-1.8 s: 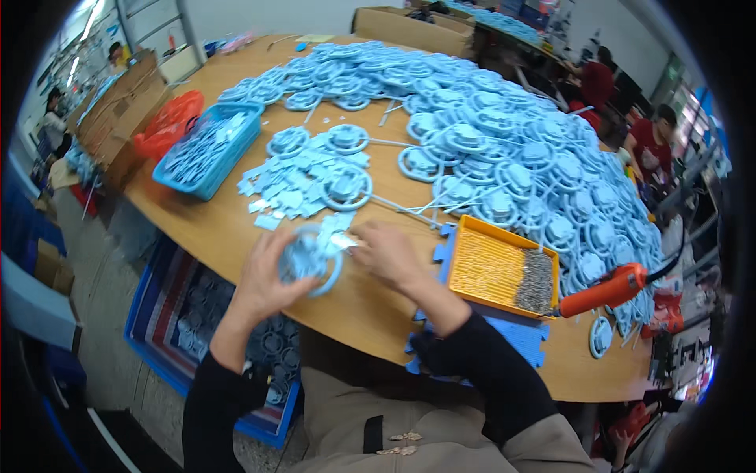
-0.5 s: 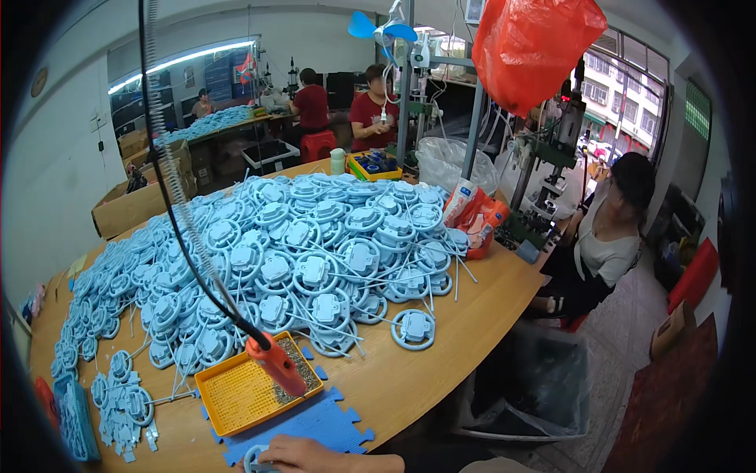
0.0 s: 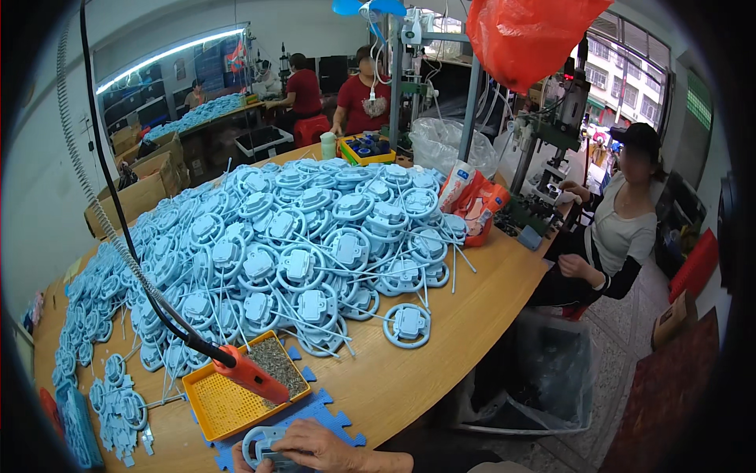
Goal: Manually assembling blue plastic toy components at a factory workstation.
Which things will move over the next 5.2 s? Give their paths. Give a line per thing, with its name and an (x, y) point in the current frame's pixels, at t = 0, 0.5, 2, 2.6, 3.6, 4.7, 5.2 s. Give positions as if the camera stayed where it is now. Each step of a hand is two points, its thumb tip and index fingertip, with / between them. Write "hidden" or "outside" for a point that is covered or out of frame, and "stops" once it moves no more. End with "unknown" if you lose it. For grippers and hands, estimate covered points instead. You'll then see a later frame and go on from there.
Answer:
blue plastic toy wheel with antenna: (267, 449) (271, 449) (297, 466) (348, 196) hidden hidden hidden
blue plastic toy wheel with antenna: (115, 370) (115, 370) (115, 370) (115, 370) (115, 370) (119, 371) (127, 420)
left hand: (270, 456)/(253, 436) (265, 459)/(249, 438) outside/(266, 452) outside/(270, 460) (129, 424)/(102, 405) (124, 371)/(115, 352) unknown
right hand: (287, 458)/(279, 449) (287, 457)/(276, 427) outside/(297, 451) (362, 192)/(371, 187) (462, 184)/(463, 196) (333, 360)/(323, 317) outside

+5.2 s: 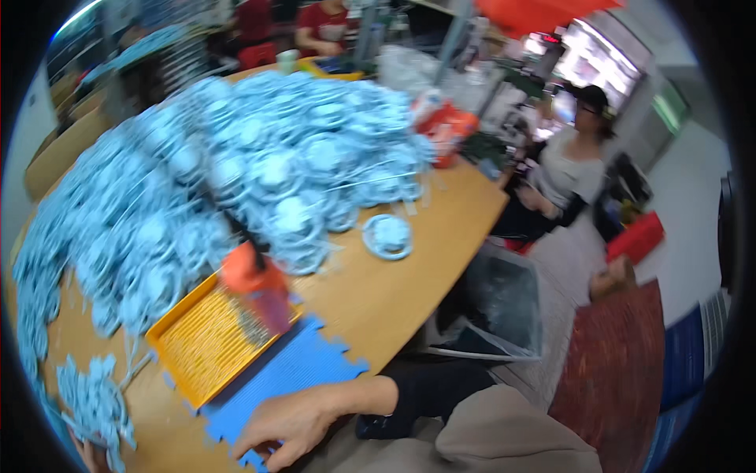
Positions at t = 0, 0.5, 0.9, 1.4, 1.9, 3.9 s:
blue plastic toy wheel with antenna: (100, 401) (146, 472) (147, 472) (115, 421) (136, 424) hidden
blue plastic toy wheel with antenna: (64, 382) (64, 382) (64, 382) (64, 382) (64, 382) (70, 365)
small flat blue plastic cover: hidden hidden hidden (118, 417) (143, 425) hidden
right hand: (281, 467)/(247, 453) (133, 377)/(122, 366) (115, 346)/(118, 346) (119, 407)/(117, 403) (144, 415)/(131, 389) (95, 375)/(98, 370)

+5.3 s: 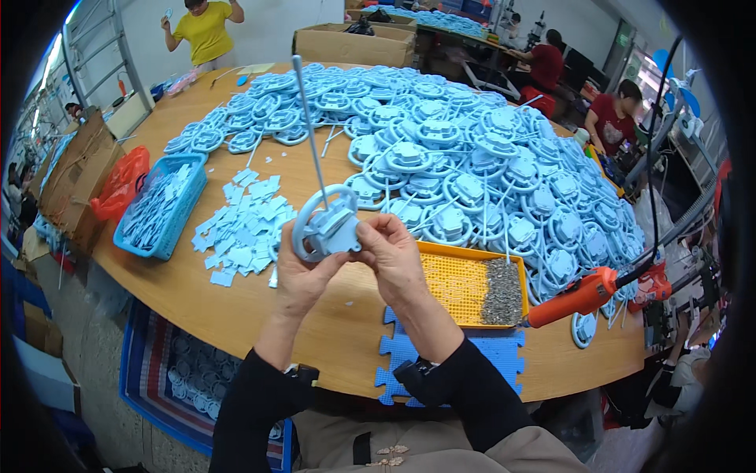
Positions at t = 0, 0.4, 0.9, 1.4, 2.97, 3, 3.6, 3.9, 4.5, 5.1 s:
blue plastic toy wheel with antenna: (327, 225) (321, 228) (438, 183) hidden hidden hidden hidden hidden hidden hidden
blue plastic toy wheel with antenna: (301, 238) (301, 238) (301, 238) (290, 248) (237, 283) (234, 282) (304, 259) (372, 269) (395, 301) (381, 288)
small flat blue plastic cover: (341, 234) (325, 238) (428, 186) hidden hidden hidden hidden hidden hidden hidden
small flat blue plastic cover: hidden hidden hidden hidden hidden hidden (319, 257) (375, 264) (377, 304) (371, 288)
left hand: (343, 253)/(319, 219) (317, 249)/(297, 218) (367, 227)/(355, 192) (275, 275)/(265, 231) (204, 283)/(220, 266) (207, 278)/(224, 261) (300, 274)/(279, 246) (349, 286)/(327, 248) (361, 314)/(345, 268) (359, 287)/(356, 256)
right hand: (363, 221)/(363, 222) (349, 232)/(357, 221) (445, 191)/(443, 189) (574, 169)/(556, 137) (301, 235)/(304, 236) (302, 230)/(305, 234) (325, 260)/(327, 263) (385, 266)/(392, 233) (394, 310)/(399, 291) (567, 375)/(572, 345)

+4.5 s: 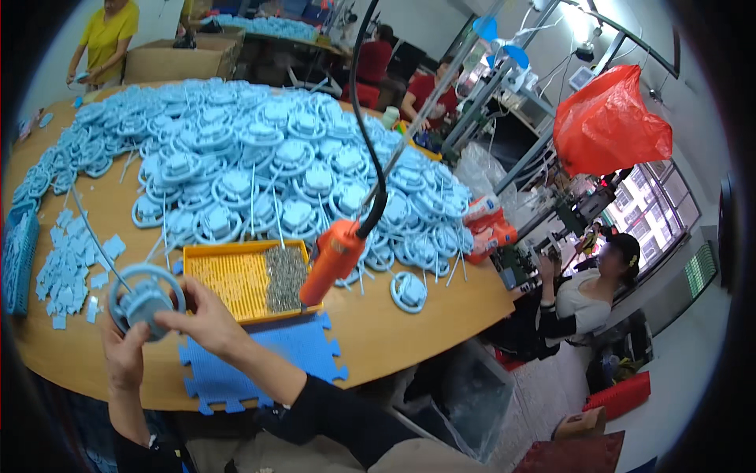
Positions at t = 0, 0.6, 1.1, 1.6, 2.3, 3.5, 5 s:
blue plastic toy wheel with antenna: (147, 303) (146, 295) (196, 154) (227, 125) hidden hidden hidden
small flat blue plastic cover: (150, 312) (152, 300) (199, 161) (232, 139) hidden hidden hidden
left hand: (140, 325)/(123, 284) (137, 300)/(136, 273) (194, 146)/(192, 142) (234, 129)/(223, 120) (171, 297)/(181, 274) (24, 183)/(28, 198) (48, 249)/(63, 227)
right hand: (159, 314)/(164, 297) (336, 350)/(323, 316) (384, 317)/(390, 288) (205, 363)/(201, 344) (226, 333)/(235, 324) (122, 162)/(128, 128) (136, 236)/(138, 231)

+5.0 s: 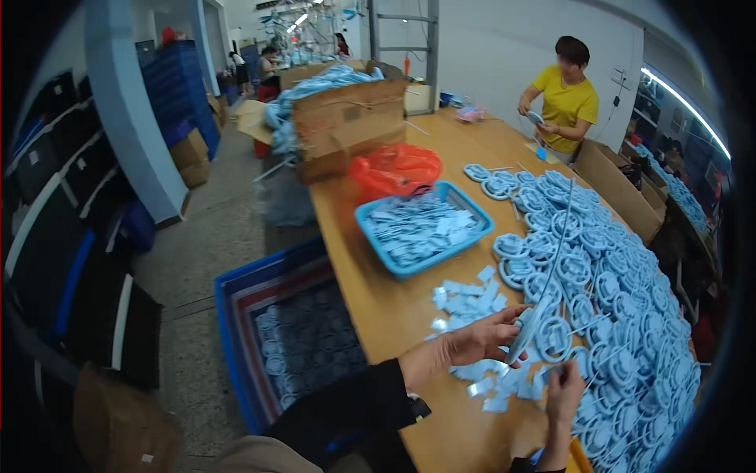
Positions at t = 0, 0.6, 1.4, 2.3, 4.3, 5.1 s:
blue plastic toy wheel with antenna: (526, 331) outside outside outside hidden hidden
left hand: (510, 332)/(523, 314) outside outside outside unknown
right hand: (552, 374)/(557, 373) outside unknown

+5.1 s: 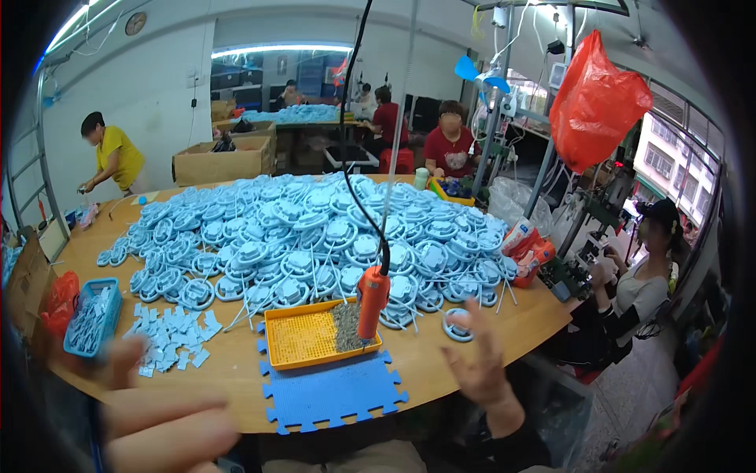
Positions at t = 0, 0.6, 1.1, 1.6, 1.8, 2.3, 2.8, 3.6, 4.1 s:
blue plastic toy wheel with antenna: (196, 293) (196, 293) (196, 293) (196, 293) (196, 293) (196, 293) (193, 297) (125, 388) (158, 390)
orange electric screwdriver: (371, 302) (371, 302) (371, 302) (371, 302) (375, 299) (382, 304) (358, 317) (371, 299) (371, 299)
left hand: outside/(243, 449) (379, 444)/(379, 439) (387, 457)/(385, 460) (375, 460)/(383, 441) (334, 426)/(338, 413) (211, 316)/(204, 307) (195, 300)/(178, 293) (119, 400)/(125, 373) (150, 395)/(148, 382)
right hand: (446, 338)/(476, 291) (255, 231)/(220, 77) (254, 323)/(246, 201) (384, 311)/(401, 265) (359, 317)/(360, 291) (366, 332)/(363, 306) (340, 343)/(338, 316) (280, 356)/(280, 321) (230, 297)/(227, 276)

